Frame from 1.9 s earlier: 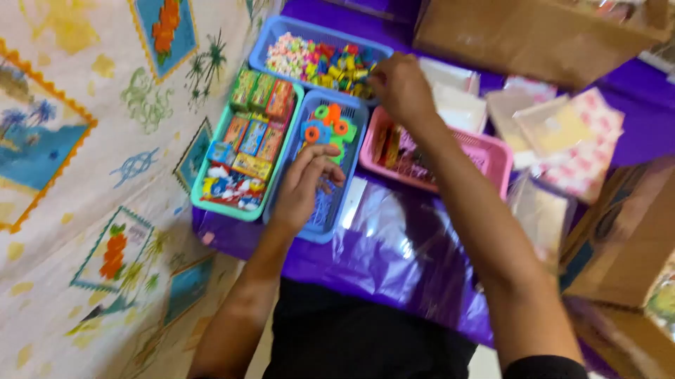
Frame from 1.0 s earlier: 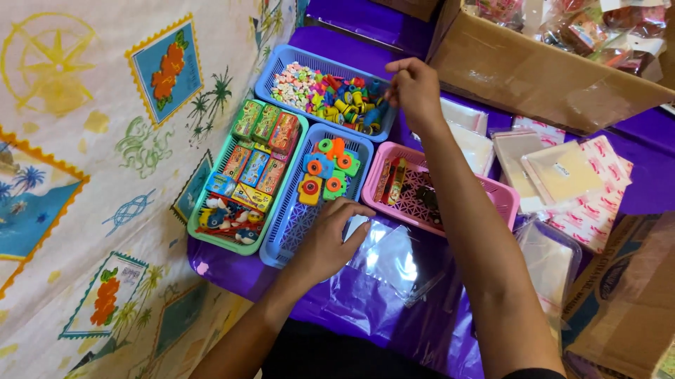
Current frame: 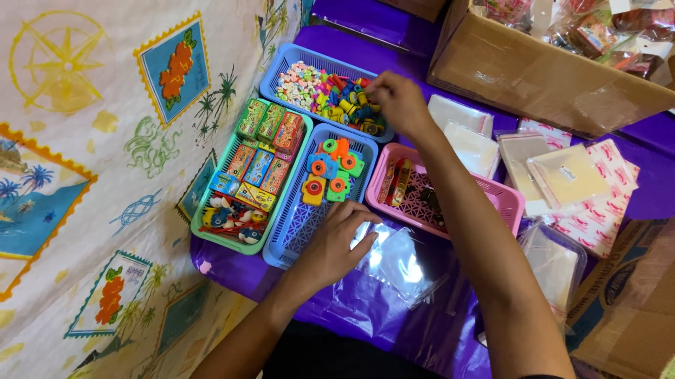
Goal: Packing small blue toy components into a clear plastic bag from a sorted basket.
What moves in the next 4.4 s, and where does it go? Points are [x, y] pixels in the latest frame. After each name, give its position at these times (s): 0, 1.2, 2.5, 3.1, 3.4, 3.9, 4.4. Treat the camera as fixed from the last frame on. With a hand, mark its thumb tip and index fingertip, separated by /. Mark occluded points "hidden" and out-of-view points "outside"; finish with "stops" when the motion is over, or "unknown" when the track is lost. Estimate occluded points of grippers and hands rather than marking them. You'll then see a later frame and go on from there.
left hand: [374, 235]/[378, 224] [436, 299]/[441, 265] [423, 280]/[417, 276] [422, 277]/[422, 273] [420, 278]/[428, 274] [420, 277]/[433, 271] [420, 276]/[433, 270]
right hand: [376, 88]/[367, 92] [436, 266]/[419, 262] [418, 297]/[429, 270] [429, 273]/[426, 273] [416, 281]/[428, 272] [433, 274]/[431, 278] [434, 273]/[433, 275]

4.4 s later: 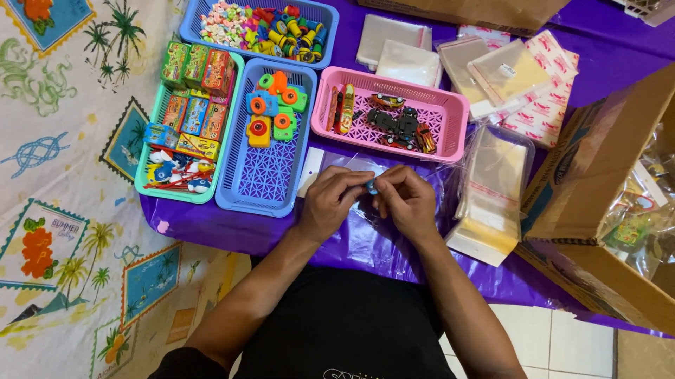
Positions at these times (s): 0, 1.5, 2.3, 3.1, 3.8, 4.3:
small blue toy stamp: [371, 186] [358, 181] [376, 187] [379, 186] [376, 178] [378, 184]
left hand: [364, 183]/[372, 172] [363, 187]/[368, 157] [375, 186]/[382, 181] [373, 183]/[383, 177] [378, 185]/[383, 169] [381, 185]/[388, 169]
right hand: [380, 181]/[380, 184] [381, 184]/[384, 169] [380, 192]/[384, 180] [392, 181]/[387, 177] [384, 184]/[388, 167] [387, 190]/[388, 175]

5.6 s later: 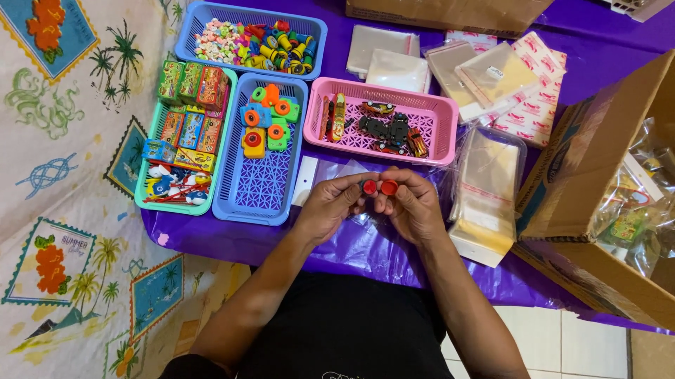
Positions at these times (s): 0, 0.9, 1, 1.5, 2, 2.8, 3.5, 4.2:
left hand: [361, 185]/[375, 175] [371, 193]/[370, 171] [373, 192]/[371, 171] [372, 190]/[372, 174] [374, 188]/[379, 175] [373, 185]/[373, 174] [372, 185]/[373, 174] [369, 188]/[369, 173]
right hand: [398, 187]/[384, 175] [389, 187]/[382, 170] [384, 188]/[380, 171] [379, 190]/[379, 172] [378, 188]/[380, 172] [377, 191]/[383, 177] [380, 187]/[385, 172] [377, 191]/[381, 172]

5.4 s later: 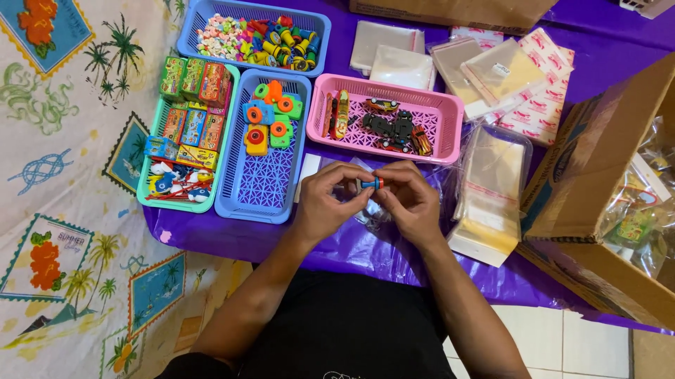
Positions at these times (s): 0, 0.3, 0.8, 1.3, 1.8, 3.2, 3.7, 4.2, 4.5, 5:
left hand: [371, 187]/[372, 176] [373, 191]/[368, 166] [374, 190]/[366, 161] [371, 189]/[365, 161] [372, 194]/[368, 163] [380, 202]/[381, 171] [377, 196]/[367, 185] [373, 186]/[372, 185] [379, 196]/[380, 168] [376, 196]/[370, 174]
right hand: [381, 188]/[379, 169] [388, 183]/[379, 169] [377, 191]/[380, 167] [376, 190]/[379, 178] [375, 192]/[378, 179] [384, 197]/[392, 174] [378, 200]/[381, 179] [385, 189]/[382, 176] [390, 186]/[391, 174] [380, 187]/[376, 174]

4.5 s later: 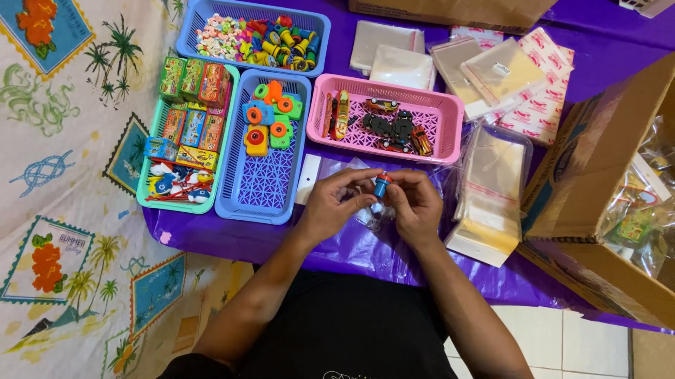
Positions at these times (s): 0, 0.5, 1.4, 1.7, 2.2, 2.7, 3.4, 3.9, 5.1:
small blue toy stamp: [381, 188] [374, 189] [375, 197] [372, 185] [375, 186] [349, 181] [369, 182] [376, 189] [367, 188]
small blue stamp cap: hidden hidden hidden hidden hidden [394, 169] [377, 184] [382, 191] [378, 187]
left hand: [379, 196]/[380, 168] [376, 197]/[370, 175] [371, 189]/[375, 179] [370, 187]/[370, 168] [374, 196]/[373, 172] [362, 184]/[365, 161] [368, 184]/[372, 170] [371, 187]/[378, 178] [375, 191]/[377, 176]
right hand: [390, 186]/[391, 175] [381, 187]/[376, 175] [380, 192]/[383, 179] [377, 193]/[385, 191] [378, 192]/[389, 176] [390, 173]/[398, 163] [381, 188]/[381, 168] [372, 194]/[383, 179] [379, 191]/[380, 177]

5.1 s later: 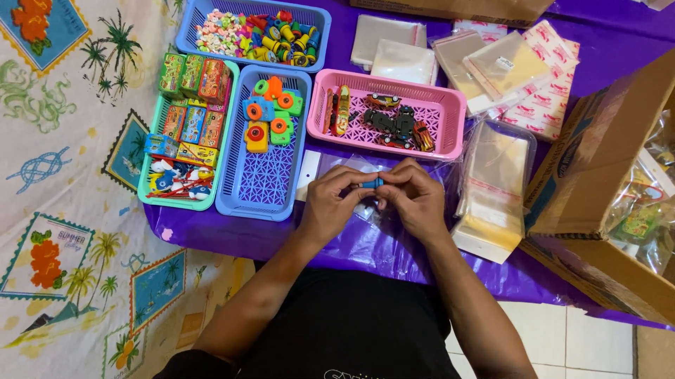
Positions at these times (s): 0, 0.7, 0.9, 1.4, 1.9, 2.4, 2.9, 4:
small blue stamp cap: [379, 183] [394, 191] [392, 195] [394, 197] [398, 193] [389, 182] [381, 179] [382, 177]
left hand: [375, 188]/[377, 173] [367, 183]/[379, 175] [366, 182]/[387, 175] [367, 186]/[389, 174] [369, 186]/[388, 172] [368, 179]/[379, 159] [370, 183]/[379, 164] [371, 183]/[371, 159]
right hand: [380, 187]/[381, 174] [404, 192]/[392, 181] [404, 195]/[390, 184] [406, 198]/[390, 185] [408, 194]/[394, 182] [394, 185]/[390, 170] [380, 185]/[385, 167] [382, 183]/[384, 167]

